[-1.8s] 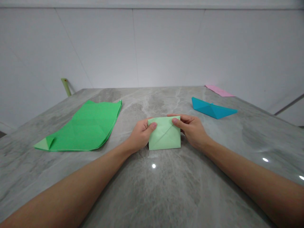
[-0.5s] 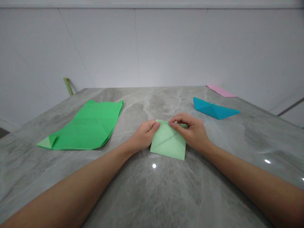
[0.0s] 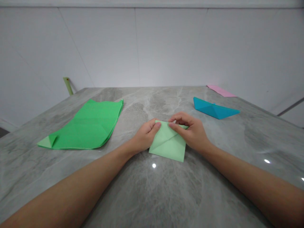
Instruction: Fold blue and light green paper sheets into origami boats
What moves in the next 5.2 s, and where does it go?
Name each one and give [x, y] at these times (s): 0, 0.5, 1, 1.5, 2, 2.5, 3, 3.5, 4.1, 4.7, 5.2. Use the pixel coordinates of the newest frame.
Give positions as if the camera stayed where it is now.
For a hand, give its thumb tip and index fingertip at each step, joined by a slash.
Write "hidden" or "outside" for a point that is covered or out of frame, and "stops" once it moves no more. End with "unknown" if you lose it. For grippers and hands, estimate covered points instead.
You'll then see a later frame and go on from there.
light green folded paper: [168, 141] [166, 135] [169, 134] [168, 127] [171, 129] [167, 126] [172, 123] [176, 120] [168, 103] [170, 105] [162, 108]
left hand: [163, 123]/[161, 131] [157, 120]/[155, 129] [160, 119]/[156, 127] [167, 127]/[166, 129] [169, 136]/[169, 133] [167, 128]/[166, 128] [168, 129]/[166, 129] [165, 129]/[165, 130] [161, 119]/[157, 121] [170, 127]/[166, 132] [165, 123]/[164, 124]
right hand: [170, 124]/[169, 121] [168, 124]/[169, 129] [171, 120]/[170, 126] [167, 128]/[165, 124] [174, 118]/[175, 121] [170, 124]/[170, 125] [172, 122]/[172, 121] [177, 117]/[177, 115] [171, 119]/[171, 122] [167, 122]/[170, 130] [160, 128]/[165, 134]

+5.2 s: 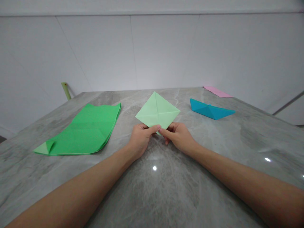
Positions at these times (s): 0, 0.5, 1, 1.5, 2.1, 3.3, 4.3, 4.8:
light green folded paper: [158, 111] [159, 112] [158, 115] [160, 126] [166, 146] [169, 153] [168, 149] [167, 150]
left hand: [161, 126]/[160, 127] [151, 118]/[150, 117] [152, 119]/[152, 117] [154, 120]/[157, 123] [156, 128]/[157, 123] [167, 173]/[171, 130] [166, 170]/[171, 136] [166, 174]/[172, 136]
right hand: [156, 130]/[162, 136] [163, 129]/[165, 132] [171, 124]/[174, 127] [172, 120]/[175, 126] [166, 130]/[170, 135] [166, 134]/[166, 120] [163, 140]/[165, 118] [163, 144]/[162, 120]

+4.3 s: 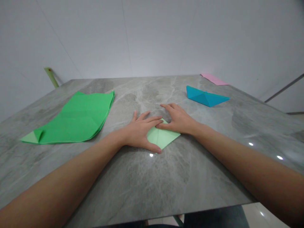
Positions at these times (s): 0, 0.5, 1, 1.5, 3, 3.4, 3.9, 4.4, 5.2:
light green folded paper: [162, 135] [161, 135] [161, 135] [161, 134] [161, 135] [161, 136] [162, 136] [161, 136] [153, 111]
left hand: [159, 154]/[165, 123] [159, 157]/[166, 123] [159, 155]/[165, 121] [153, 127]/[161, 120] [158, 149]/[161, 133] [158, 146]/[161, 136] [159, 145]/[161, 139] [159, 143]/[162, 138] [147, 114]/[149, 107]
right hand: [157, 126]/[159, 105] [157, 131]/[157, 107] [156, 135]/[156, 110] [157, 136]/[158, 108] [161, 116]/[167, 97] [160, 119]/[165, 98] [157, 131]/[159, 102] [162, 113]/[164, 105] [168, 109]/[168, 108]

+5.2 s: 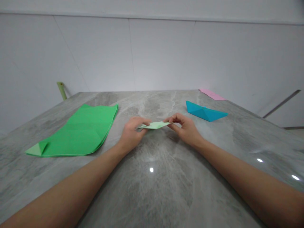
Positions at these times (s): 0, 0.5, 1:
light green folded paper: [155, 125] [157, 130] [158, 135]
left hand: [150, 128]/[151, 122] [153, 137]/[157, 132] [155, 134]/[157, 130]
right hand: [169, 125]/[169, 123] [163, 141]/[152, 135] [162, 134]/[168, 139]

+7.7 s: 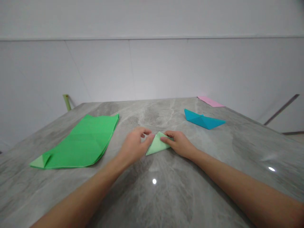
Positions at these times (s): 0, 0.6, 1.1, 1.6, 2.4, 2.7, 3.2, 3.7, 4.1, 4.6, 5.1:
light green folded paper: [158, 144] [159, 137] [156, 135] [156, 139] [161, 139] [161, 138] [158, 145] [156, 138] stops
left hand: [154, 140]/[151, 137] [153, 142]/[152, 145] [149, 129]/[151, 131] [158, 140]/[161, 139] [162, 148]/[165, 144] [159, 144]/[163, 140] [158, 140]/[162, 148] [155, 136]/[160, 138] [157, 140]/[162, 143] [158, 137]/[160, 140] [156, 137]/[157, 140]
right hand: [161, 138]/[165, 144] [162, 138]/[164, 142] [162, 136]/[161, 136] [159, 141]/[160, 143] [161, 136]/[170, 143] [164, 134]/[169, 142] [162, 138]/[164, 143] [162, 140]/[161, 137] [161, 138]/[166, 148] [158, 142]/[165, 151] [157, 143]/[165, 150]

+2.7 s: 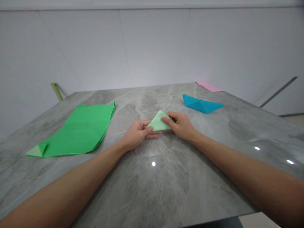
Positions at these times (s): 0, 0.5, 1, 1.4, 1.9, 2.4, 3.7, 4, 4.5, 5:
light green folded paper: [160, 122] [156, 130] [154, 122] [156, 122] [154, 124] [154, 122] [152, 122] [143, 117] [158, 131] [154, 133]
left hand: [158, 128]/[161, 125] [156, 124]/[160, 132] [153, 121]/[158, 123] [155, 124]/[160, 127] [156, 121]/[158, 125] [154, 121]/[156, 125] [154, 123]/[152, 133] [144, 117]/[142, 125] [158, 128]/[154, 137] [154, 121]/[150, 131]
right hand: [162, 119]/[168, 126] [161, 122]/[162, 127] [160, 123]/[160, 121] [160, 121]/[165, 131] [157, 125]/[164, 135] [156, 127]/[164, 133] [158, 123]/[165, 131] [158, 127]/[162, 132] [161, 122]/[168, 133] [157, 131]/[164, 136]

